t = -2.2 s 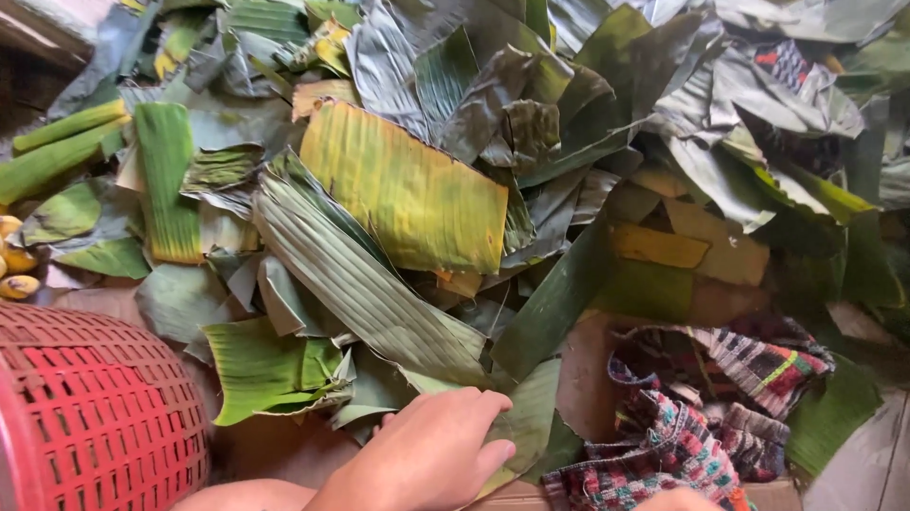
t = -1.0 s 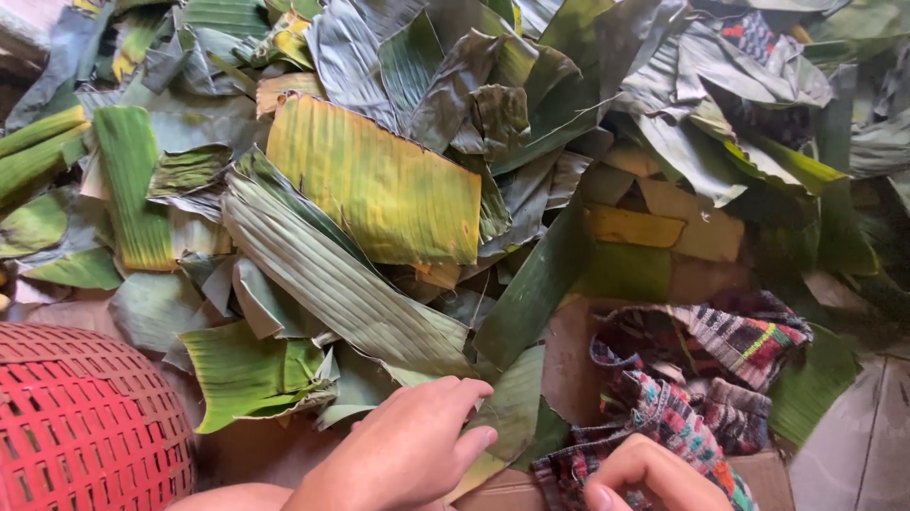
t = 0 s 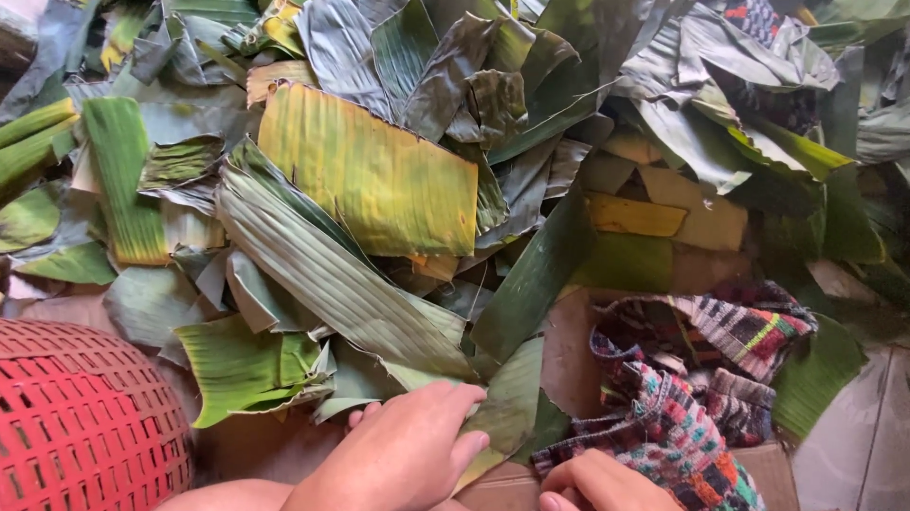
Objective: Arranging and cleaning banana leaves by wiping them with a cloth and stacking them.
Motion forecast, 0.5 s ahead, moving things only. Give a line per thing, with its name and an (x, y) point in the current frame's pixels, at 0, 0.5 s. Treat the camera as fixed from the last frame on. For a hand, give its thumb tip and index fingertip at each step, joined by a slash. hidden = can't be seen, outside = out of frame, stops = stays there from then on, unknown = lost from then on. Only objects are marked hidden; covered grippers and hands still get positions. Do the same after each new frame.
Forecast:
left hand: (473, 441)/(471, 402) (502, 462)/(496, 449)

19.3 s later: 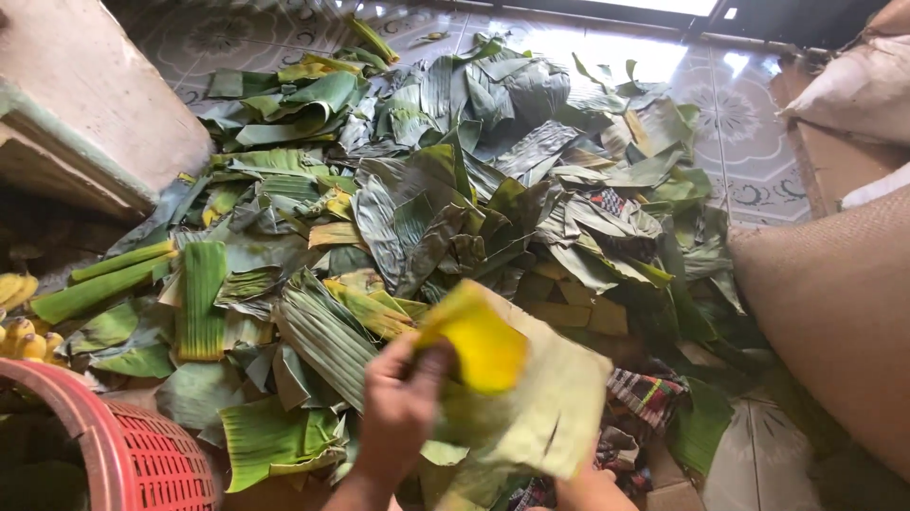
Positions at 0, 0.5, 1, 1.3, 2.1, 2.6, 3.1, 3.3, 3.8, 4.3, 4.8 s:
yellow banana leaf piece with pale green underside: (519, 383) (487, 431) (491, 423) (495, 428) (512, 425) (516, 430) (515, 426) (516, 425) (519, 426) (515, 419) (510, 420)
left hand: (437, 401)/(433, 385) (444, 397)/(428, 392) (457, 385)/(423, 351) (442, 394)/(425, 369) (459, 395)/(445, 418) (467, 440)/(449, 442) (457, 418)/(446, 406) (453, 411)/(447, 409) (451, 396)/(445, 398) (456, 391)/(442, 374) (445, 380)/(431, 378)

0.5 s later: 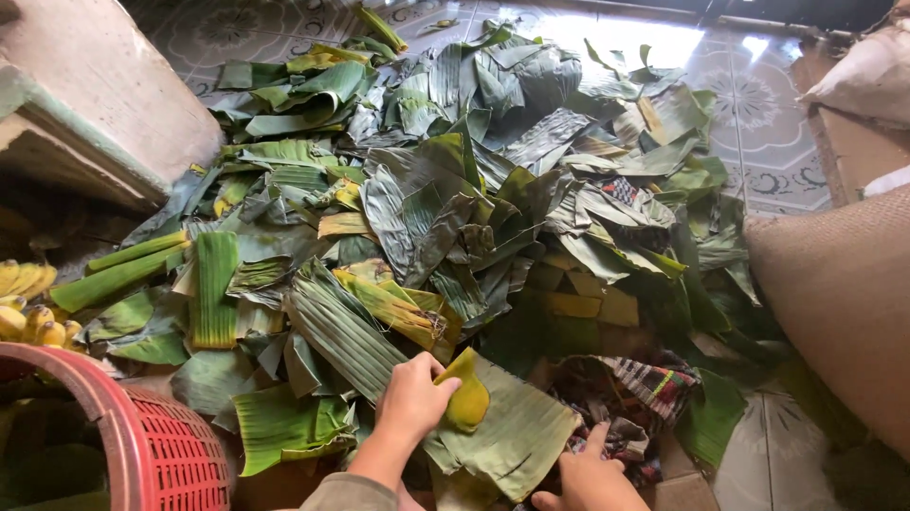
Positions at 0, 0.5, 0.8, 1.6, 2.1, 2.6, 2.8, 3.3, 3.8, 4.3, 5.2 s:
yellow banana leaf piece with pale green underside: (498, 419) (501, 411) (505, 416) (523, 413) (526, 419) (525, 414) (526, 413) (529, 415) (525, 408) (520, 408) (516, 410)
left hand: (455, 385)/(439, 380) (468, 373)/(434, 339) (453, 382)/(436, 357) (470, 382)/(456, 405) (478, 427)/(460, 428) (468, 405)/(457, 393) (464, 398)/(458, 397) (462, 383)/(455, 386) (467, 379)/(453, 362) (456, 367)/(442, 366) (457, 371)/(453, 385)
right hand: (539, 503)/(551, 435) (540, 502)/(561, 438) (544, 505)/(565, 443) (540, 497)/(581, 437) (541, 492)/(569, 433) (537, 491)/(588, 435) (538, 493)/(582, 439) (539, 492)/(587, 435) (542, 494)/(579, 449) stops

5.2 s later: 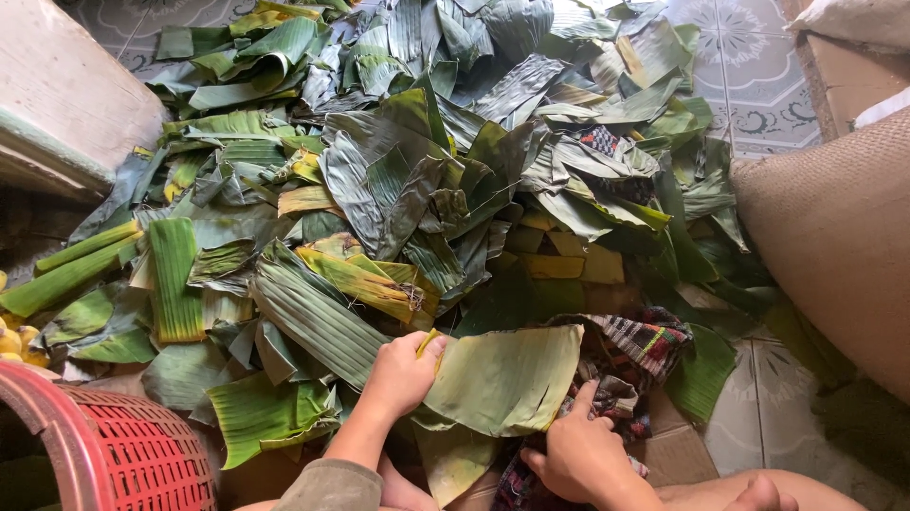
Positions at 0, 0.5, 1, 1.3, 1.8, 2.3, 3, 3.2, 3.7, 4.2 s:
left hand: (437, 343)/(434, 357) (432, 348)/(433, 350) (435, 340)/(436, 358) (432, 328)/(426, 363) (441, 333)/(432, 366) (438, 349)/(433, 365) (446, 383)/(437, 365) (442, 380)/(435, 366) (425, 346)/(434, 337) (431, 360)/(424, 343)

